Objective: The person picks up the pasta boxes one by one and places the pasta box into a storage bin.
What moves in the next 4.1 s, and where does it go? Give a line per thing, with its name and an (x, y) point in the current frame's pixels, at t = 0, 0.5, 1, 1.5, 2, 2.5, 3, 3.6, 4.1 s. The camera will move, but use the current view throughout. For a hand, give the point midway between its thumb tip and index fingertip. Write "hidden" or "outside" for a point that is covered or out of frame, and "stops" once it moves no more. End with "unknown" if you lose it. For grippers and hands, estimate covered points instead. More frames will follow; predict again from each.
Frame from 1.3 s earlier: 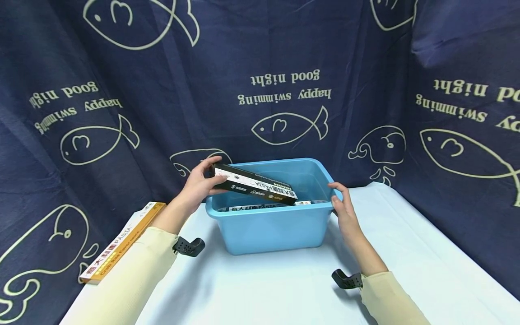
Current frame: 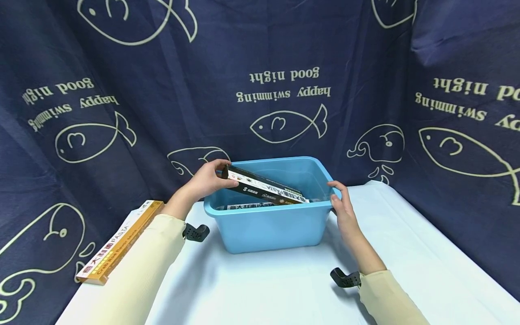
black and white pasta box: (265, 187) (266, 188) (266, 189) (269, 189) (269, 200) stops
left hand: (234, 172) (234, 175) (234, 178) (237, 180) (234, 178) (234, 175) (230, 170) (225, 174) (214, 177)

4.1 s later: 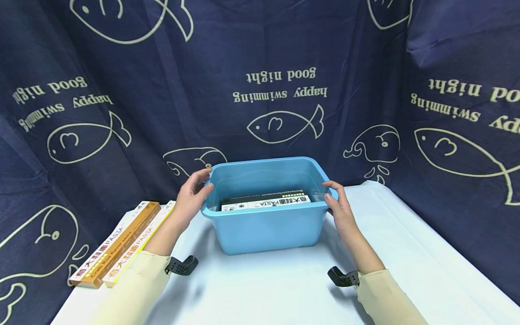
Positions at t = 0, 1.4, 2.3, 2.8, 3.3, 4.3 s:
left hand: (211, 177) (171, 209) (157, 230) (143, 243) (130, 251) (123, 267)

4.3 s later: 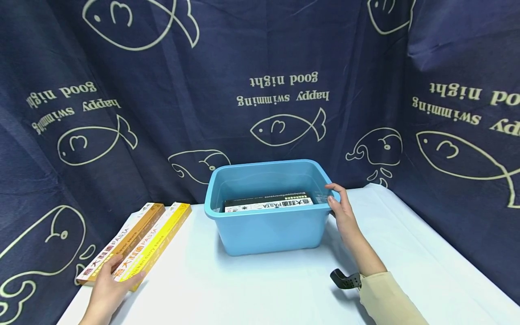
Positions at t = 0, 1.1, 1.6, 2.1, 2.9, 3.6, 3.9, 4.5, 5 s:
yellow pasta box: (155, 243) (154, 241) (151, 239) (149, 236) (148, 234) (146, 232) (145, 229) (150, 216) (153, 203)
left hand: (129, 266) (127, 272) (125, 263) (122, 253) (117, 248) (114, 248) (113, 246) (116, 238) (117, 225)

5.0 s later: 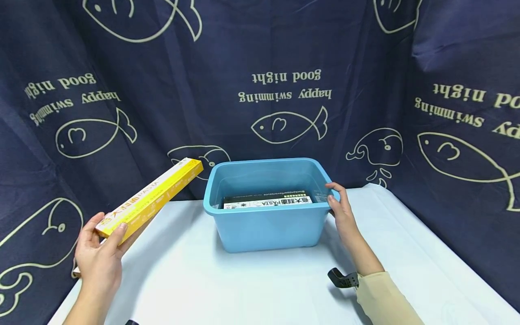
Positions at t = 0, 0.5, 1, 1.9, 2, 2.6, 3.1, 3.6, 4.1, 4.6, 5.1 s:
yellow pasta box: (152, 199) (162, 187) (182, 184) (206, 178) (209, 178) (224, 175) (236, 176) (244, 178) (250, 181) (254, 182) (260, 182)
left hand: (115, 220) (122, 207) (140, 199) (166, 187) (169, 186) (185, 178) (197, 174) (208, 171) (217, 168) (222, 169) (224, 170)

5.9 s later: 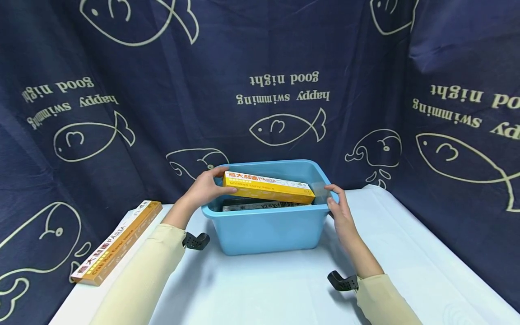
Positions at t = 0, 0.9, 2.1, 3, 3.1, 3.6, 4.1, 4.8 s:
left hand: (232, 179) (229, 180) (225, 178) (214, 187) (212, 188) (191, 196) (164, 205) (131, 219)

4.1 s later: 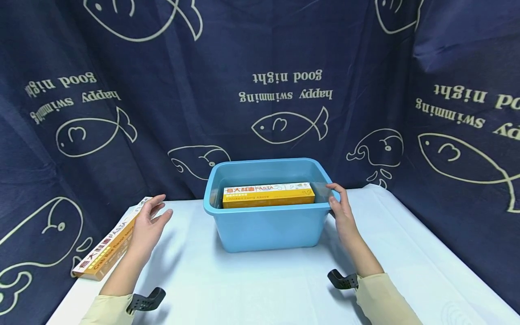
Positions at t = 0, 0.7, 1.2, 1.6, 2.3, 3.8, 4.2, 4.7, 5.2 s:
left hand: (166, 202) (133, 215) (116, 229) (101, 238) (95, 252) (98, 250) (91, 248) (84, 247) (86, 245)

